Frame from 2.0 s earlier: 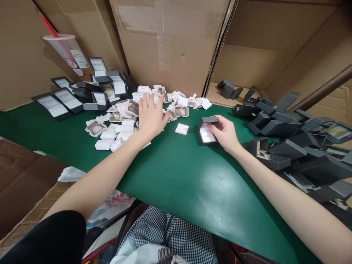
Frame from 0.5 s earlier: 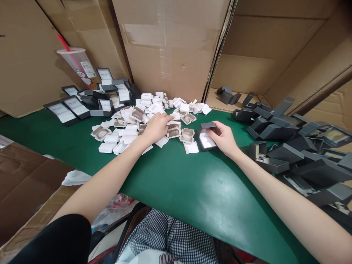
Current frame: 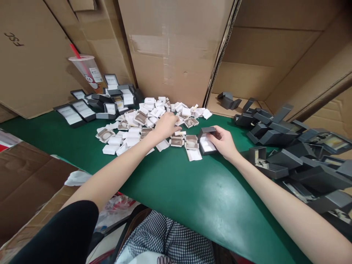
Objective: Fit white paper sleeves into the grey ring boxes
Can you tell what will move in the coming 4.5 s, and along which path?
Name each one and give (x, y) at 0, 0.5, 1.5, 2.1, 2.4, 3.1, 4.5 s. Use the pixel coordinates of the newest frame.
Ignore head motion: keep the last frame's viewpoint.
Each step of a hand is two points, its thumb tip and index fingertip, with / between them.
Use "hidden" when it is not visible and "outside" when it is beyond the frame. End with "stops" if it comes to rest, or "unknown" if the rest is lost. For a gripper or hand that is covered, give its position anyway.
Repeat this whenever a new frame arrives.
grey ring box: (207, 142) (207, 146) (200, 142) (198, 145) (199, 145) (196, 145) (200, 148)
white paper sleeve: (178, 121) (197, 132) (200, 131) (200, 134) (200, 134) (199, 135) (200, 139)
left hand: (180, 126)/(178, 124) (198, 130)/(197, 126) (198, 131)/(202, 130) (201, 137)/(199, 133) (200, 133)/(198, 131) (200, 136)/(200, 125) (197, 141)/(205, 129)
right hand: (207, 135)/(205, 133) (205, 135)/(206, 126) (206, 131)/(204, 131) (202, 137)/(202, 132) (202, 137)/(202, 132) (200, 139)/(200, 133) (200, 141)/(202, 136)

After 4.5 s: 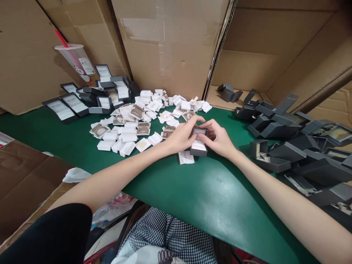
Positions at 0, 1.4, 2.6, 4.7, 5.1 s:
grey ring box: (199, 142) (182, 125) (94, 102) (98, 100) (98, 100)
white paper sleeve: (199, 133) (180, 115) hidden hidden hidden
white moulded ring insert: (168, 132) (168, 132) (168, 132) (174, 123) (174, 122)
left hand: (196, 135)/(205, 122) (174, 114)/(179, 108) (95, 92)/(100, 90) (176, 116)/(181, 116) (181, 117)/(180, 117)
right hand: (199, 135)/(201, 130) (219, 127)/(215, 124) (220, 126)/(215, 127) unknown

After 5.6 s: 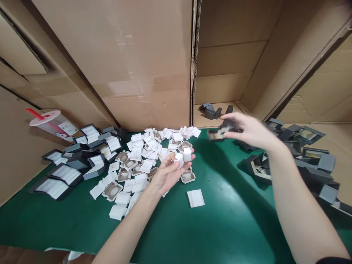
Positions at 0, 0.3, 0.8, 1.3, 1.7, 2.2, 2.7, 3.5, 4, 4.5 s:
grey ring box: (221, 131) (202, 152) (206, 150) (206, 150) (206, 150) (206, 150) (206, 150) (214, 153) (215, 153) (213, 157)
white moulded ring insert: (183, 157) (183, 155) (182, 153) (201, 162) (211, 160) (211, 166) (220, 158) (224, 156) (223, 159) (232, 178)
white paper sleeve: hidden hidden hidden hidden hidden hidden hidden hidden (183, 161) (191, 157)
white moulded ring insert: (188, 175) (188, 175) (188, 175) (169, 172) (174, 173) stops
left hand: (182, 163)/(179, 160) (181, 162)/(177, 162) (180, 157)/(179, 157) (200, 171)/(196, 165) (209, 166)/(209, 157) (205, 170)/(210, 163) (201, 171)/(206, 163) (199, 171)/(205, 166) (181, 164)/(187, 155) (191, 157)/(186, 149)
right hand: (225, 133)/(221, 119) (207, 151)/(196, 145) (193, 155)/(194, 154) (204, 172)/(203, 159) (211, 167)/(213, 156) (211, 171)/(209, 161) (220, 164)/(218, 155) (224, 161)/(223, 154) (225, 160)/(224, 156) (226, 164)/(230, 174)

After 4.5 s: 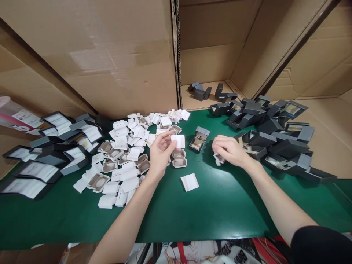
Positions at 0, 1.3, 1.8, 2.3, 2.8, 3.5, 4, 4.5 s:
grey ring box: (200, 139) (200, 139) (200, 139) (200, 139) (197, 147) stops
white paper sleeve: (178, 142) (203, 148) (199, 155) (202, 151) (204, 142) (197, 148) stops
left hand: (178, 141)/(173, 133) (197, 157)/(197, 156) (198, 157)/(200, 153) (194, 154)/(196, 154) (191, 157)/(195, 156) (195, 157)/(198, 155) (193, 159)/(197, 155) (191, 159)/(196, 159)
right hand: (214, 145)/(217, 154) (209, 146)/(206, 148) (202, 155)/(198, 156) (207, 148)/(208, 147) (209, 144)/(209, 143) (209, 148)/(200, 152) (210, 150)/(198, 150) (209, 149)/(199, 154)

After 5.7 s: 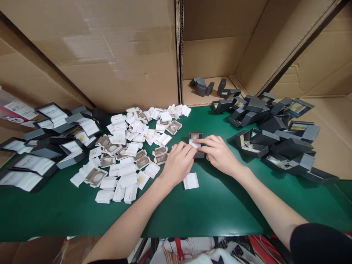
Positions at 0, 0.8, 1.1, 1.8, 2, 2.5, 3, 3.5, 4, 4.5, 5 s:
grey ring box: (196, 145) (185, 137) (186, 137) (186, 138) (186, 137) (187, 139) (187, 139) (188, 140) (194, 142) (196, 144) (198, 144)
white moulded ring insert: hidden (217, 155) (215, 153) (214, 150) (214, 145) (208, 137) (202, 141) (202, 143) (202, 146) (199, 149) (196, 151)
white paper sleeve: (195, 144) (184, 135) (185, 135) (186, 136) (186, 135) (186, 137) (187, 136) (187, 137) hidden hidden hidden
left hand: (191, 156)/(194, 156) (186, 150)/(188, 146) (186, 150)/(188, 148) (186, 150)/(187, 149) (186, 150)/(186, 149) (186, 151)/(186, 150) (186, 151)/(187, 150) (187, 151)/(188, 151) (193, 154)/(194, 154) (195, 155)/(193, 157) (193, 155)/(195, 151)
right hand: (208, 148)/(197, 152) (212, 145)/(209, 145) (213, 143)/(210, 145) (214, 140)/(208, 140) (217, 136)/(209, 135) (216, 138)/(213, 137) (211, 146)/(202, 139) (206, 149)/(203, 143) (207, 151)/(203, 141) (202, 154)/(196, 146) (199, 155)/(190, 146)

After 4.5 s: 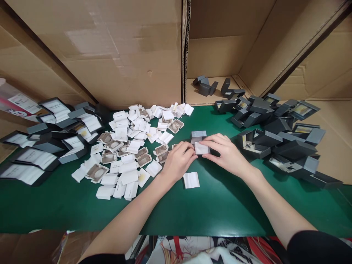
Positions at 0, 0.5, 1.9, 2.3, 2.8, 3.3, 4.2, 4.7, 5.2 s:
flat white paper sleeve: (191, 180) (191, 180) (191, 180) (191, 180) (191, 180) (191, 180) (191, 180) (194, 179) (196, 185)
left hand: (196, 154)/(194, 156) (195, 154)/(197, 150) (195, 151)/(197, 152) (195, 150)/(196, 152) (197, 150)/(198, 152) (197, 154)/(198, 152) (178, 148)/(187, 146) (173, 146)/(180, 142) (178, 144)/(182, 143)
right hand: (204, 154)/(198, 145) (201, 154)/(192, 145) (203, 148)/(200, 151) (203, 149)/(202, 152) (203, 149)/(202, 152) (204, 150)/(202, 152) (206, 154)/(200, 152) (194, 173)/(194, 173) (202, 163)/(195, 165)

